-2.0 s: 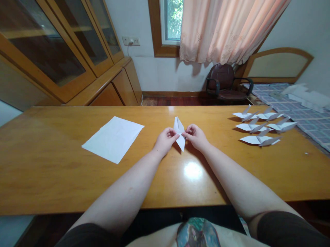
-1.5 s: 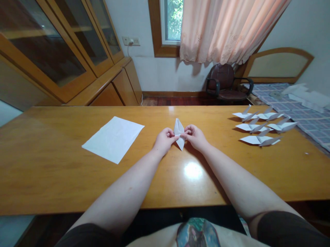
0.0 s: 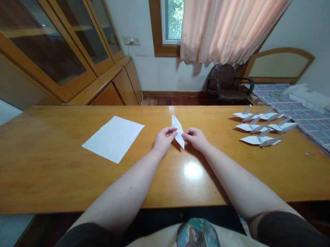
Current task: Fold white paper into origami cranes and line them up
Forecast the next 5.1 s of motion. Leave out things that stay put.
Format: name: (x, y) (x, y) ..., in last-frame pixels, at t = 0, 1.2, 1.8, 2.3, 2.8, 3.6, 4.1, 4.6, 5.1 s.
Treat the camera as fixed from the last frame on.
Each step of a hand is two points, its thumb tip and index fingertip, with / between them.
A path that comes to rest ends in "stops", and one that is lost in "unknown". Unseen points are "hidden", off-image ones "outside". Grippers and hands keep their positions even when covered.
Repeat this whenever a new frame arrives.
left hand: (177, 133)/(176, 129) (179, 133)/(180, 132) (180, 135)/(178, 127) (177, 134)/(172, 129) (180, 135)/(179, 131) (176, 136)/(179, 134) (174, 137)/(177, 138) (180, 134)/(179, 135) (179, 133)/(179, 136)
right hand: (181, 135)/(184, 138) (181, 135)/(175, 132) (178, 139)/(177, 134) (182, 134)/(183, 133) (182, 133)/(183, 133) (182, 135)/(181, 133) (181, 135)/(181, 135) stops

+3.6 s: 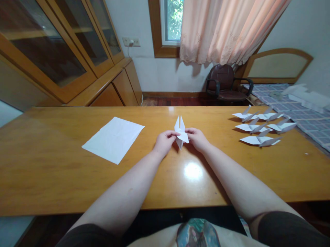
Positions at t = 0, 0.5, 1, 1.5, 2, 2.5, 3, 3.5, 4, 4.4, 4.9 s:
right hand: (182, 135)/(181, 133) (181, 136)/(181, 136) (181, 136)/(181, 135) (181, 136)/(182, 136) (181, 136)/(185, 136) (179, 137)/(183, 138) (182, 133)/(183, 138) (181, 135)/(184, 138) (181, 135)/(185, 139) (182, 134)/(183, 138) (182, 139)/(182, 140)

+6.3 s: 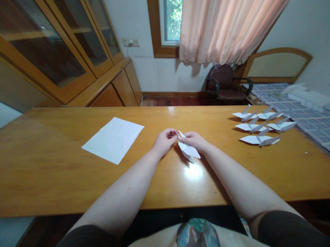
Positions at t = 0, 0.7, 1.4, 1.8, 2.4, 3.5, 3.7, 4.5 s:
right hand: (178, 140)/(182, 144) (178, 139)/(182, 143) (179, 138)/(182, 142) (178, 139)/(181, 142) (179, 136)/(182, 140) stops

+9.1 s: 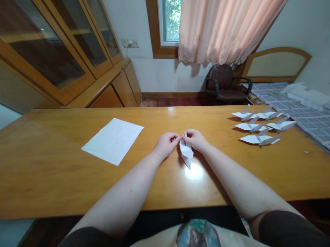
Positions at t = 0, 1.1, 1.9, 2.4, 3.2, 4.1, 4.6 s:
white origami crane: (187, 150) (176, 137) (179, 135) (178, 132) (178, 131) (177, 135) (178, 141)
left hand: (180, 138)/(179, 141) (173, 131)/(173, 132) (175, 133)/(171, 126) (171, 130)/(171, 131) (167, 129)/(168, 130) (165, 130)/(162, 125) (175, 136)/(175, 134)
right hand: (182, 138)/(184, 139) (178, 139)/(180, 140) (181, 136)/(184, 139) (185, 130)/(186, 133) (188, 128)/(189, 132) (186, 130)/(191, 135) (184, 132)/(188, 138)

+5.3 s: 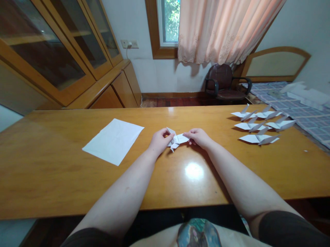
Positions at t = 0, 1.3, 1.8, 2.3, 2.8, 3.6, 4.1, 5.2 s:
white origami crane: (176, 141) (178, 139) (177, 138) (191, 120) (310, 132) (287, 137) (289, 138) (297, 139)
flat white paper sheet: (114, 141) (114, 141) (114, 141) (114, 141) (114, 141) (114, 141) (114, 141) (161, 129)
left hand: (175, 135)/(173, 135) (173, 135)/(173, 131) (170, 132)/(169, 126) (164, 128)/(164, 130) (166, 128)/(165, 131) (165, 128)/(165, 132) (163, 129)/(164, 131) (172, 142)/(174, 133)
right hand: (183, 134)/(187, 140) (185, 133)/(184, 130) (184, 135)/(184, 137) (201, 122)/(201, 127) (319, 139)/(323, 143) (300, 142)/(300, 142) (298, 138)/(297, 133) (184, 137)/(183, 129)

